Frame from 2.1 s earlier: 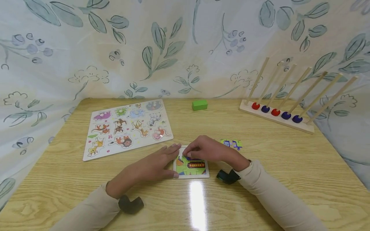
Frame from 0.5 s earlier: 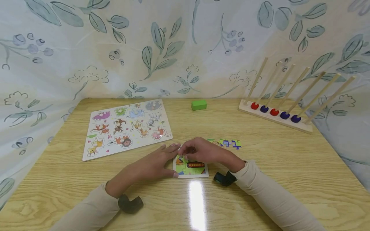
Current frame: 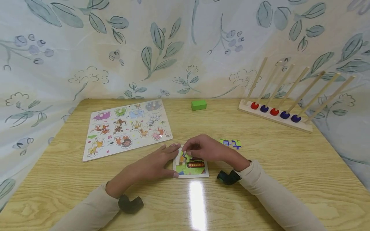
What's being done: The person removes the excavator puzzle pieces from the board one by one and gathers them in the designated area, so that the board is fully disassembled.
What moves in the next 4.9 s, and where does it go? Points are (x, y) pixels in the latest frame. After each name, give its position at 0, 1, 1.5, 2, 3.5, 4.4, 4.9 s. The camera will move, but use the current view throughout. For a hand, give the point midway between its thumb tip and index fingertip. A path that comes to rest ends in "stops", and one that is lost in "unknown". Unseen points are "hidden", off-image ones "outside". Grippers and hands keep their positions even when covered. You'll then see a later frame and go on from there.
green puzzle piece with orange bucket: (183, 158) (209, 150) (213, 155) stops
right hand: (187, 153) (211, 146) (215, 150) (215, 152) (203, 150) (192, 152) (191, 153)

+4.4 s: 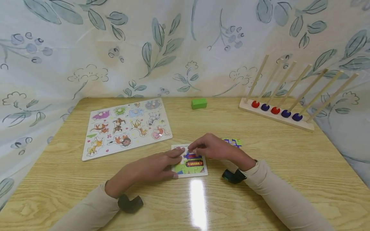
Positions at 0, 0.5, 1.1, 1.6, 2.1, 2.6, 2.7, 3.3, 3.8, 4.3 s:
puzzle piece with blue body and track end: (190, 158) (189, 158) (189, 158) (189, 158) (189, 158) (191, 156) (193, 155) (205, 154) (213, 153) (219, 154)
right hand: (192, 152) (191, 153) (191, 151) (188, 151) (188, 154) (190, 150) (191, 150) (203, 148) (213, 146) (219, 147)

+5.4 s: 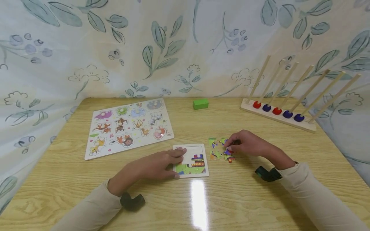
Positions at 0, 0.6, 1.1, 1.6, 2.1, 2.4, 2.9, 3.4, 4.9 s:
left hand: (183, 168) (183, 168) (186, 169) (188, 173) stops
right hand: (229, 149) (222, 146) (209, 151) (203, 155) (201, 154) (201, 154) (199, 154) (198, 152) (198, 157)

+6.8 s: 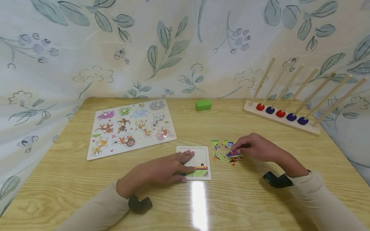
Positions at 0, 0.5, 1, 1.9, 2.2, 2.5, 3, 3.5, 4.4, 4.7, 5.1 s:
puzzle piece with red-blue body and black track: (235, 154) (241, 155) stops
right hand: (236, 152) (242, 153) (245, 153) (239, 148) (228, 149) (218, 155) (203, 162) (192, 165) (189, 166) stops

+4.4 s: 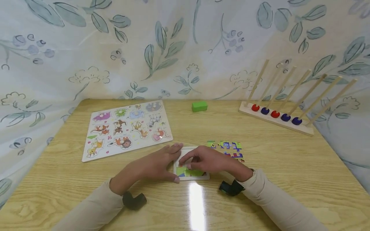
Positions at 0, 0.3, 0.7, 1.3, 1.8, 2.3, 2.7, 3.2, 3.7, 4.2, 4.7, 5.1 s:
green corner puzzle piece with blue patch: (182, 172) (182, 171) (182, 170) (182, 171) (191, 168) (202, 163) (207, 164) (212, 165) (215, 170) stops
right hand: (185, 166) (185, 164) (183, 166) (183, 166) (192, 161) (203, 157) (208, 159) (212, 160) (215, 164) (216, 164) (215, 161) (207, 162)

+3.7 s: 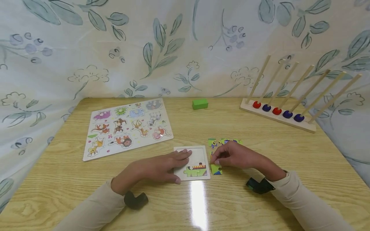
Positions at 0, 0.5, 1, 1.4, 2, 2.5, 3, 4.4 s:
light green edge puzzle piece: (191, 172) (191, 172) (191, 172) (191, 172) (191, 172) (192, 172) (193, 171) (205, 169)
right hand: (216, 163) (217, 163) (216, 160) (208, 161) (197, 165) (196, 166) (194, 167) (208, 165)

